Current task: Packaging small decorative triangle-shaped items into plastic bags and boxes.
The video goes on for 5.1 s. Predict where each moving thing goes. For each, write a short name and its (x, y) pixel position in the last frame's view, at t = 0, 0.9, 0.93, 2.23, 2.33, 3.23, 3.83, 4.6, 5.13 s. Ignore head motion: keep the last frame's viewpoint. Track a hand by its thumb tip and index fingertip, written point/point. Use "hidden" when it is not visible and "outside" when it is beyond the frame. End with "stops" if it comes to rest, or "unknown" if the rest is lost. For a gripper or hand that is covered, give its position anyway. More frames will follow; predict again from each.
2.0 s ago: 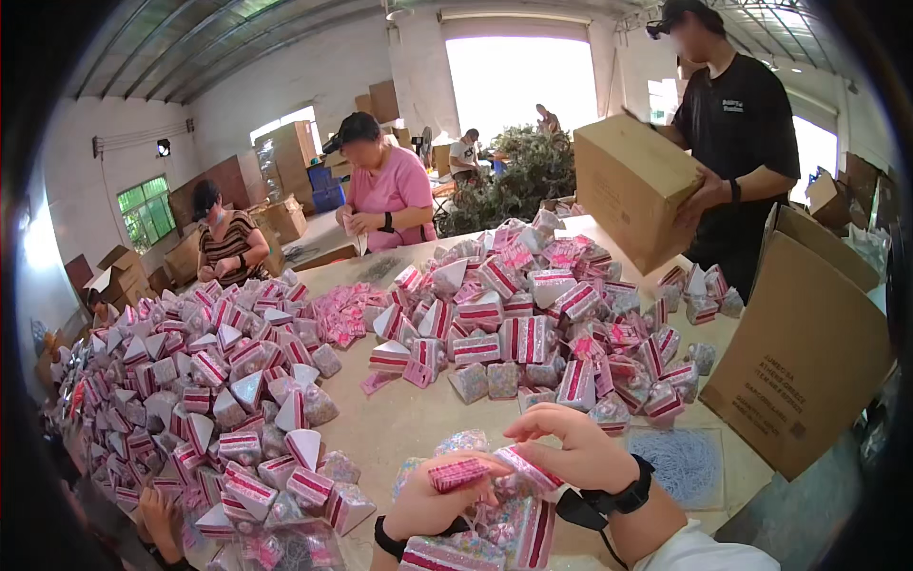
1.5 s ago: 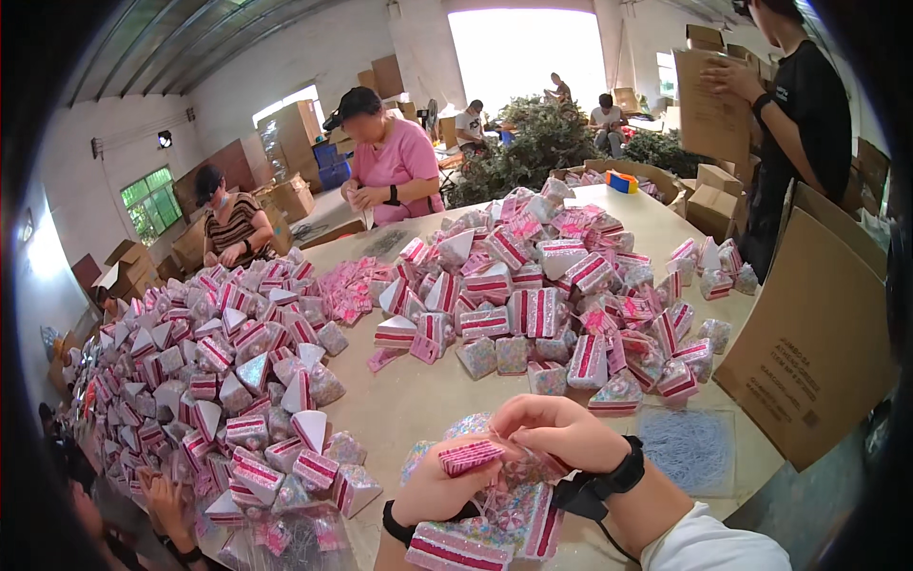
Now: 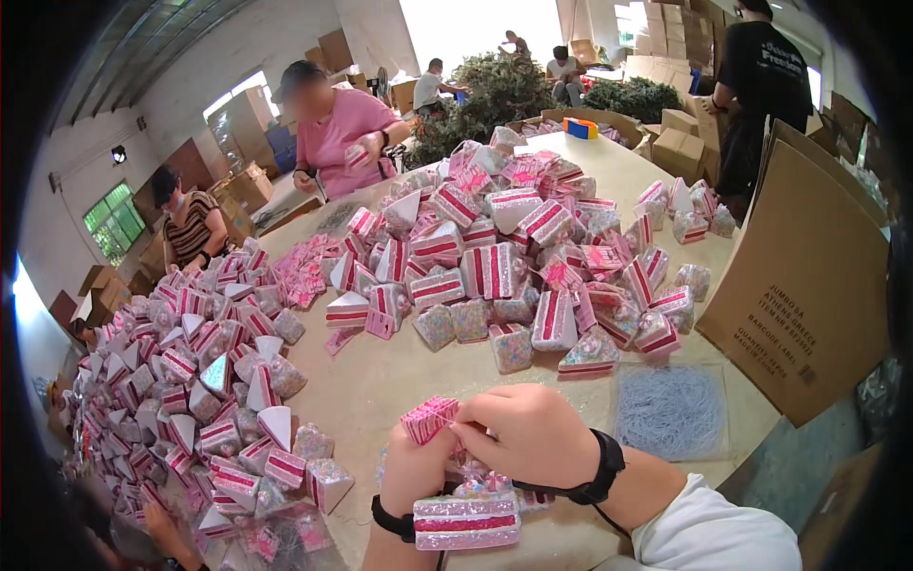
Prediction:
bunch of glittery cake-slice ornaments with pink tags: (464, 485) (461, 486) (461, 486) (435, 465) (443, 467) (471, 476) stops
left hand: (453, 424)/(462, 413) (451, 423)/(461, 412) (452, 424)/(462, 412) (356, 428)/(364, 423) (342, 451)/(355, 443) (467, 486)/(470, 482) (458, 470)/(469, 457) (432, 456)/(430, 409) (449, 457)/(423, 397)
right hand: (463, 429)/(466, 421) (466, 432)/(473, 423) (465, 432)/(474, 423) (469, 427)/(453, 403) (467, 425)/(451, 417) (507, 416)/(490, 407) (463, 463)/(455, 457) (476, 448)/(459, 427) (473, 462)/(456, 451)

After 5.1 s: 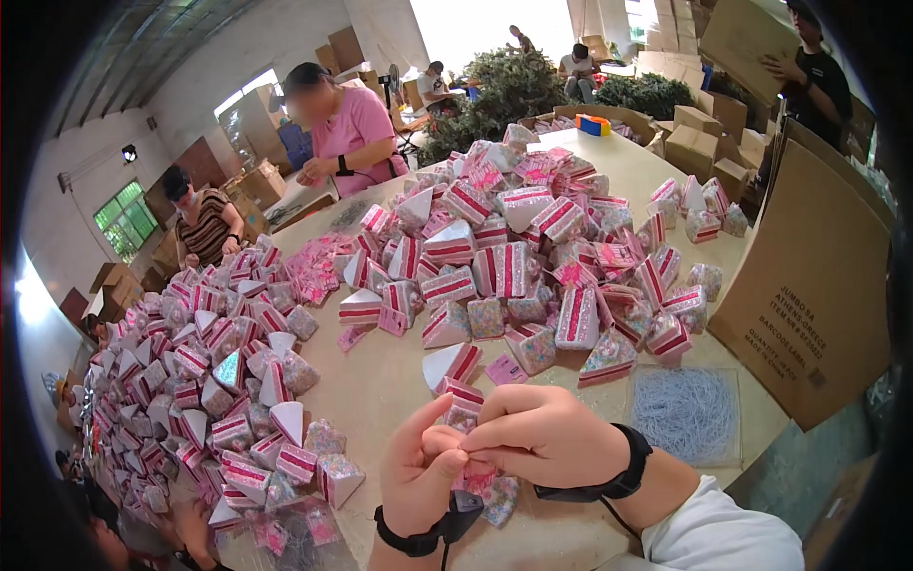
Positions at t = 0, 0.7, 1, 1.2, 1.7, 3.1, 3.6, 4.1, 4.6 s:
bunch of glittery cake-slice ornaments with pink tags: (481, 478) (486, 478) (486, 475) (489, 474) (489, 473) (486, 470) (476, 463) (471, 454) (442, 404)
left hand: (460, 453)/(436, 393) (469, 459)/(456, 398) (469, 458)/(454, 397) (472, 458)/(453, 396) (475, 457)/(457, 394) (470, 450)/(449, 393) (489, 451)/(482, 401) (319, 400)/(369, 366) (400, 482)/(394, 465)
right hand: (484, 459)/(467, 447) (492, 445)/(482, 438) (487, 450)/(465, 428) (481, 456)/(461, 439) (483, 440)/(468, 429) (476, 436)/(469, 429) (515, 384)/(511, 385) (594, 286)/(597, 296) (506, 364)/(510, 371)

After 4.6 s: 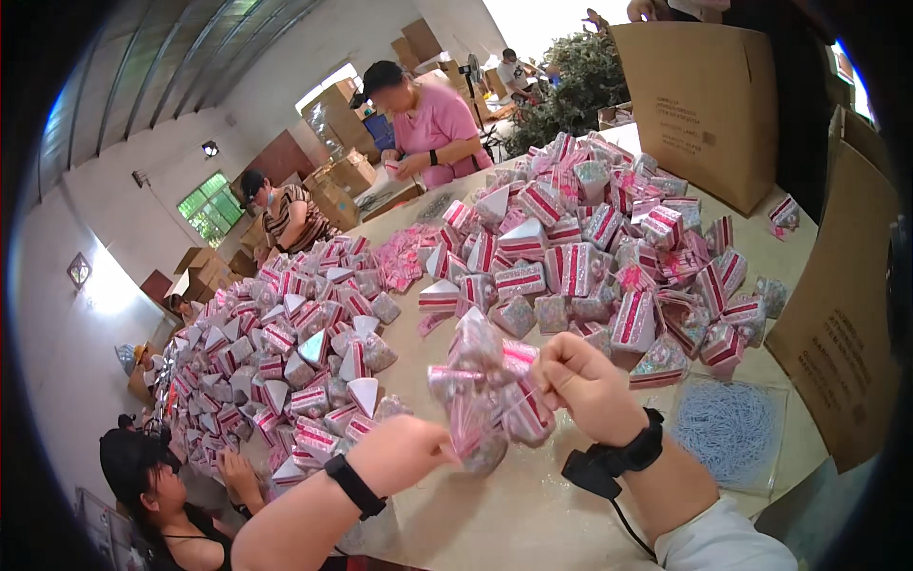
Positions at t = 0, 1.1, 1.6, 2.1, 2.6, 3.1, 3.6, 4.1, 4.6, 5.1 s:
bunch of glittery cake-slice ornaments with pink tags: (488, 393) (489, 410) (503, 409) (508, 459) (521, 459) (504, 436) (477, 429) (478, 442) (548, 551) (593, 276)
left hand: (445, 458)/(444, 443) (478, 406)/(460, 410) (471, 425)/(452, 437) (469, 441)/(451, 440) (493, 441)/(468, 439) (387, 339)/(351, 374) (406, 350)/(371, 387) (379, 361)/(353, 400) (454, 512)/(383, 516) (461, 470)/(453, 464)
right hand: (544, 363)/(547, 370) (522, 447)/(522, 437) (495, 458)/(494, 452) (488, 425)/(482, 422) (507, 441)/(495, 433) (538, 412)/(536, 390) (487, 464)/(496, 418) (487, 460)/(489, 415) (485, 538)/(488, 542) (598, 118)/(588, 133)

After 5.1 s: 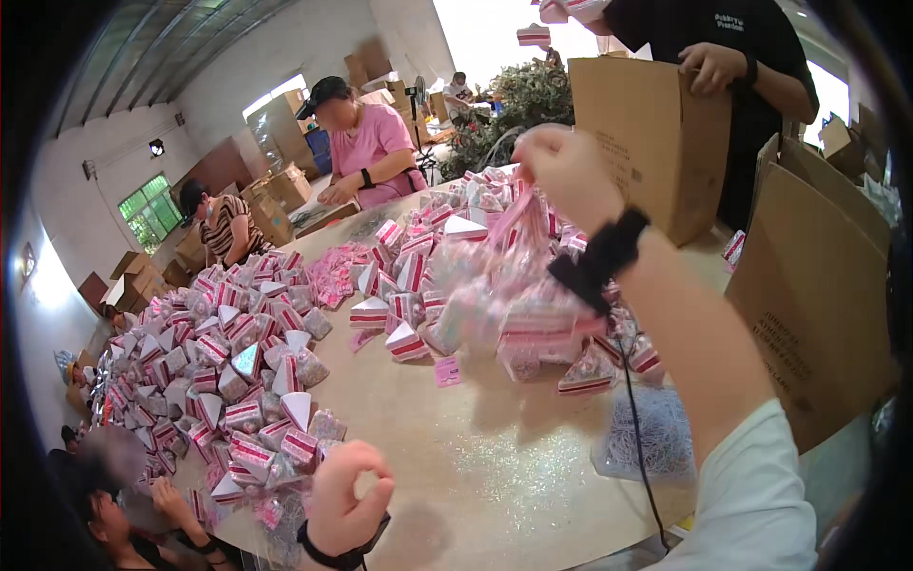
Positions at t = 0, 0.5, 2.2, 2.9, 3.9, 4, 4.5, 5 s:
bunch of glittery cake-slice ornaments with pink tags: (514, 293) (544, 239) hidden hidden hidden hidden hidden hidden
pink-striped cake-slice ornament: (407, 343) (407, 343) (379, 460) (369, 477) (390, 492) stops
pink-striped cake-slice ornament: (432, 336) (432, 336) (420, 442) (429, 475) (422, 490) (418, 486) stops
pink-striped cake-slice ornament: (369, 314) (369, 314) (369, 314) (369, 314) (369, 314) (369, 314) (355, 333) (375, 414)
pink-striped cake-slice ornament: (407, 310) (407, 310) (407, 310) (407, 310) (407, 310) (407, 310) (403, 346) (399, 389)
left hand: (395, 480)/(387, 475) (390, 420)/(394, 425) (344, 441)/(335, 421) (304, 455)/(344, 436) (374, 451)/(380, 439) (365, 449)/(374, 439) (375, 447)/(385, 436) (380, 450)/(381, 445)
right hand: (525, 144)/(514, 158) (451, 385)/(457, 378) (442, 468)/(436, 453) (406, 442)/(399, 429) (393, 394)/(400, 392) (387, 357)/(393, 349) (379, 353)/(363, 316) (465, 453)/(442, 422)

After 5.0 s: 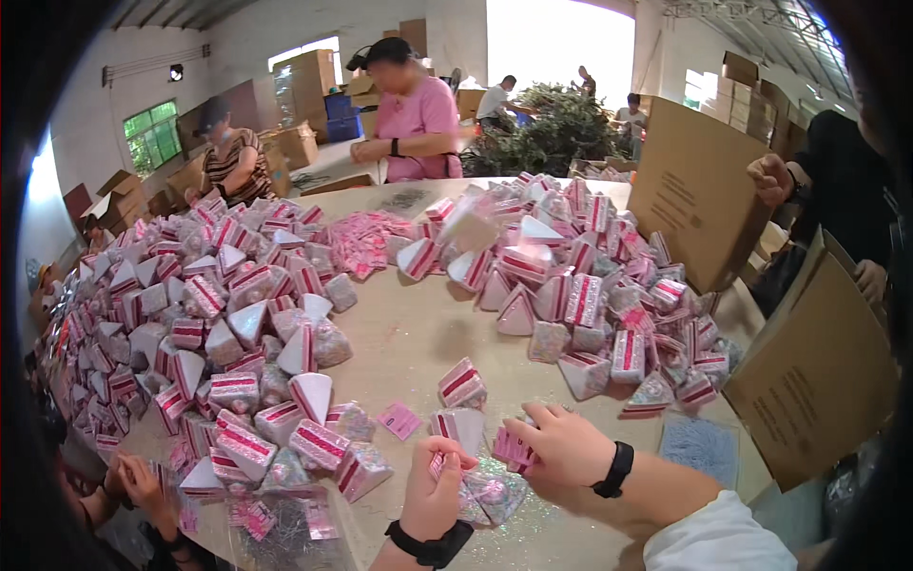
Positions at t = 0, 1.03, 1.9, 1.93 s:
pink-striped cake-slice ornament: (469, 502) (493, 482) hidden hidden
pink-striped cake-slice ornament: (498, 494) (521, 477) (588, 507) (588, 506)
pink-striped cake-slice ornament: (462, 384) (534, 400) (593, 470) (591, 470)
left hand: (453, 454)/(455, 448) (491, 428)/(488, 400) (567, 454)/(564, 405) (569, 456)/(563, 404)
right hand: (531, 463)/(514, 428) (548, 421)/(539, 407) (568, 447)/(574, 436) (570, 447)/(575, 436)

